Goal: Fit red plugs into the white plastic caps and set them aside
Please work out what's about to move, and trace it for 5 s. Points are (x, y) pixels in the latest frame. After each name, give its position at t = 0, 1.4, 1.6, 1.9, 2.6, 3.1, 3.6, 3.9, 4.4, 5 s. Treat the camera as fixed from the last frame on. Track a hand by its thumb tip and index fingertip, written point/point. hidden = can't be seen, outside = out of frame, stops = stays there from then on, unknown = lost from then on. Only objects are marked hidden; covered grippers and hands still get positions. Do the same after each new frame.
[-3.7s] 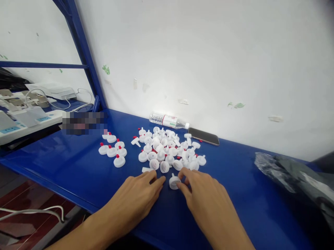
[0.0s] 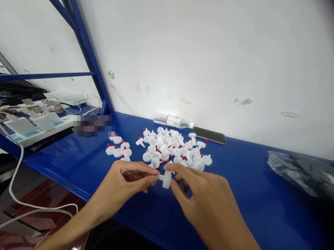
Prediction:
white plastic spout cap: (166, 179) (109, 151) stops
white plastic spout cap: (169, 167) (169, 167) (169, 167) (169, 167) (166, 187) (170, 181) (168, 180) (167, 174) (161, 177) (123, 163)
small red plug: hidden hidden hidden hidden (158, 167) (158, 171) (158, 175) (156, 171) (150, 171) (136, 162)
left hand: (158, 175)/(159, 173) (119, 143)/(119, 144) (119, 143)/(120, 142) (125, 144)/(124, 139) (151, 170)/(157, 166) (150, 174)/(157, 174) (155, 176)/(160, 175) (155, 174)/(162, 171) (156, 174)/(157, 169) (124, 156)/(125, 158)
right hand: (175, 178)/(164, 170) (179, 171)/(172, 162) (182, 171)/(176, 162) (178, 184)/(167, 164) (174, 192)/(168, 188) (176, 186)/(175, 191) (170, 186)/(170, 182) (169, 183)/(171, 179) (162, 183)/(165, 185) (151, 183)/(149, 178)

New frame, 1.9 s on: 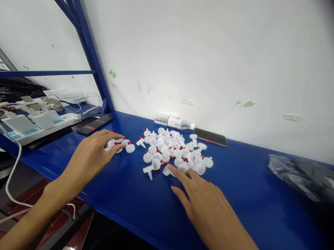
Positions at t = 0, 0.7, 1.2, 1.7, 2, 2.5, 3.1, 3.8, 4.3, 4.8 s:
white plastic spout cap: (168, 170) (167, 188) (172, 183) (171, 182) (170, 176) (164, 179) (124, 164) (126, 159) stops
white plastic spout cap: (149, 170) (149, 170) (149, 170) (149, 170) (149, 170) (149, 170) (149, 170) (175, 182) (190, 178) (188, 171)
small red plug: hidden (159, 168) (159, 172) (159, 176) (158, 173) (152, 173) (137, 162) (123, 153) stops
small red plug: hidden hidden hidden hidden hidden hidden hidden (168, 162) (169, 164) (171, 171)
left hand: (126, 144)/(125, 139) (152, 171)/(158, 167) (151, 174)/(158, 175) (156, 177)/(162, 177) (157, 175)/(164, 172) (158, 176)/(159, 171) (124, 157)/(126, 158) (156, 178)/(162, 173) (167, 166)/(168, 163) (170, 172)/(171, 172)
right hand: (179, 186)/(169, 165) (175, 193)/(170, 190) (177, 188)/(177, 193) (172, 188)/(172, 183) (171, 185)/(174, 181) (164, 186)/(167, 187) (153, 185)/(150, 180) (176, 183)/(172, 182) (191, 176)/(188, 176) (188, 170)/(180, 170)

